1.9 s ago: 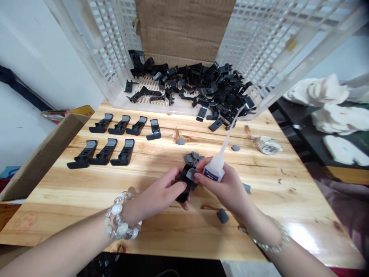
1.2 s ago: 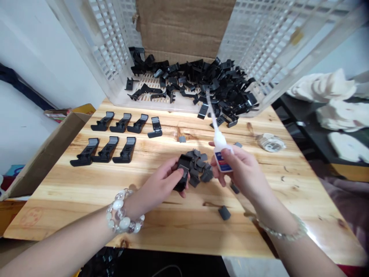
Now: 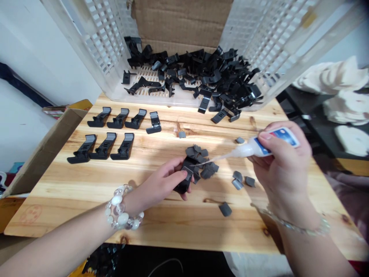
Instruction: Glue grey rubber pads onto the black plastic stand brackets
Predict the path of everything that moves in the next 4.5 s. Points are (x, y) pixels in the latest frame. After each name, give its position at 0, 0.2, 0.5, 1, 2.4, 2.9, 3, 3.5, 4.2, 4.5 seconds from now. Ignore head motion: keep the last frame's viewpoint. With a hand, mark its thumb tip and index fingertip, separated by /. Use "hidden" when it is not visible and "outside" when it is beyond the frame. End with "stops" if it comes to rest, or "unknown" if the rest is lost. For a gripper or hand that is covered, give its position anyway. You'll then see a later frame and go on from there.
white glue bottle with long nozzle: (270, 142) (269, 142) (267, 142) (274, 142) (218, 156) (219, 158) (217, 159) (213, 163) (215, 158) (215, 157)
black plastic stand bracket: (186, 175) (185, 176) (185, 176) (185, 175) (187, 167) (191, 174) stops
grey rubber pad: (187, 170) (187, 171) (187, 170) (187, 170) (187, 165) (195, 161) stops
left hand: (190, 171)/(194, 172) (190, 171)/(195, 171) (191, 172)/(195, 173) (191, 170)/(194, 172) (191, 167)/(193, 156) (192, 173)/(195, 158) (192, 173)/(195, 159) (194, 173)/(197, 160) stops
right hand: (255, 135)/(269, 134) (255, 135)/(268, 134) (253, 136)/(268, 134) (257, 136)/(273, 134) (199, 168)/(205, 160) (200, 161)/(204, 161) (200, 162)/(203, 161) (200, 164)/(201, 164) (197, 164)/(203, 161) (196, 164)/(204, 161)

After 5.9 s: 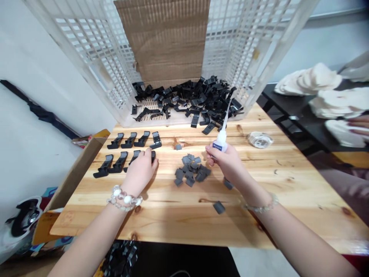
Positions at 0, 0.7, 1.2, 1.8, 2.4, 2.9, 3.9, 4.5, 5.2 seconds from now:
white glue bottle with long nozzle: (220, 143) (232, 134) (205, 148) (203, 151) (204, 154) (201, 155) (207, 157) (209, 158) (210, 158)
black plastic stand bracket: (195, 120) (195, 120) (195, 120) (196, 121) (158, 147) (178, 164) (179, 172) (174, 170) (166, 165)
left hand: (156, 158)/(151, 151) (199, 126)/(195, 121) (191, 129)/(189, 126) (201, 124)/(197, 122) (160, 138)/(163, 141) (188, 168)/(187, 166) (181, 170)/(186, 167) (185, 171)/(185, 170) (185, 166)/(182, 175)
right hand: (204, 147)/(211, 151) (217, 138)/(224, 144) (199, 157)/(200, 152) (198, 161)/(199, 156) (199, 163)/(199, 158) (187, 167)/(194, 165) (190, 171)/(197, 162) stops

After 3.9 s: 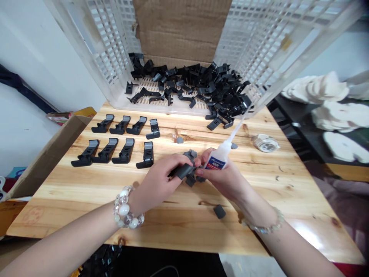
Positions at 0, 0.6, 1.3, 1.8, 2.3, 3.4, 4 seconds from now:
white glue bottle with long nozzle: (219, 158) (222, 160) (223, 161) (225, 160) (222, 159) (223, 157) (216, 166)
black plastic stand bracket: (182, 171) (177, 167) (169, 161) (168, 168) (170, 168) (171, 166) (173, 168)
left hand: (186, 169)/(192, 167) (191, 172)/(190, 169) (192, 166)/(187, 176) (189, 168)/(187, 170) (192, 171)/(189, 176) (192, 171)/(191, 173) (193, 173)/(190, 182)

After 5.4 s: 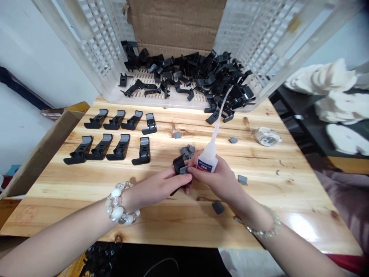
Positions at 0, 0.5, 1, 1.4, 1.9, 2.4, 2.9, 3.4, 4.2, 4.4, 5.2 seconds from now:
white glue bottle with long nozzle: (208, 159) (206, 159) (229, 136) (255, 125) (263, 137) (258, 139) (258, 139) (261, 138) (253, 130) (234, 139) (205, 169)
black plastic stand bracket: (179, 169) (177, 172) (180, 170) (181, 173) (184, 174) (185, 175) (185, 176) (184, 177) (185, 166) (185, 164) (188, 173)
grey rubber pad: (184, 170) (177, 166) (180, 164) (181, 167) (183, 171) (184, 173) (184, 173) (184, 172) (183, 167) (183, 166) hidden
left hand: (192, 175)/(194, 183) (188, 176)/(195, 175) (191, 172)/(191, 174) (191, 169)/(193, 176) (191, 176)/(196, 179) (192, 178)/(196, 181) (191, 178)/(195, 181) (191, 177)/(195, 182) (191, 170)/(196, 172) (192, 169)/(195, 167) (193, 177)/(194, 176)
right hand: (187, 169)/(195, 167) (188, 168)/(194, 166) (229, 128)/(227, 136) (253, 123)/(257, 136) (252, 134)/(258, 130) (245, 136)/(254, 132) (246, 136)/(255, 132) (248, 137)/(258, 132) (256, 127)/(261, 125) (227, 143)/(238, 137) (196, 169)/(196, 170)

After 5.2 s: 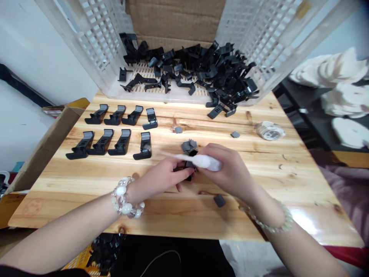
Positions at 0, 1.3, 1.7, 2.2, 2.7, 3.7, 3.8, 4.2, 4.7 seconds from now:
white glue bottle with long nozzle: (206, 162) (208, 155) (212, 148) (209, 152) (216, 149) (223, 144) (227, 141) (233, 138) (240, 139)
black plastic stand bracket: (189, 167) (189, 167) (190, 168) (189, 167) (184, 170) (181, 174) (181, 173) (177, 160) (163, 146)
grey rubber pad: hidden (191, 159) (193, 158) (192, 157) (191, 158) (187, 160) (187, 159) (180, 148) (164, 135)
left hand: (195, 171)/(195, 170) (196, 168)/(196, 169) (195, 169)/(197, 168) (195, 168)/(195, 165) (191, 159)/(193, 162) (189, 159)/(193, 164) (189, 158)/(192, 164) (183, 150)/(182, 156) (165, 135)/(167, 133)
right hand: (198, 163)/(198, 163) (199, 157)/(201, 158) (195, 157)/(202, 154) (197, 156)/(201, 156) (195, 155)/(202, 156) (212, 149)/(214, 146) (219, 147)/(220, 144) (227, 145)/(228, 143) (232, 146)/(232, 142)

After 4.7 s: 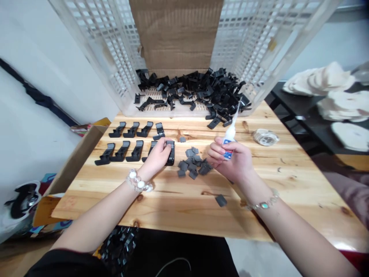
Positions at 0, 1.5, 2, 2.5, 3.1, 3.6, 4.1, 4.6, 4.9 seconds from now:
white glue bottle with long nozzle: (229, 142) (229, 144) (228, 145) (224, 147) (221, 148) (220, 149) (217, 150) (220, 147) (221, 147)
four black brackets with grey pads: (138, 130) (150, 121) (108, 119) (17, 276) hidden hidden hidden hidden hidden
pair of black brackets with grey pads: (113, 153) (113, 153) (113, 153) (113, 153) (123, 152) (49, 244) hidden hidden hidden
black plastic stand bracket: (135, 152) (135, 152) (135, 152) (135, 152) (135, 152) (135, 152) (135, 152) (117, 126) (115, 126)
left hand: (171, 144)/(173, 142) (151, 127)/(148, 122) (115, 127)/(114, 119) outside/(25, 257) (128, 157)/(126, 147) (50, 256)/(60, 240) (118, 169)/(113, 157) (119, 128)/(113, 122) (121, 128)/(115, 123)
right hand: (223, 148)/(223, 145) (220, 147)/(220, 144) (218, 149)/(220, 146) (216, 153)/(220, 147) (213, 153)/(217, 148) (211, 154)/(217, 149) (209, 155)/(211, 150) (210, 150)/(214, 148) (211, 150)/(215, 148)

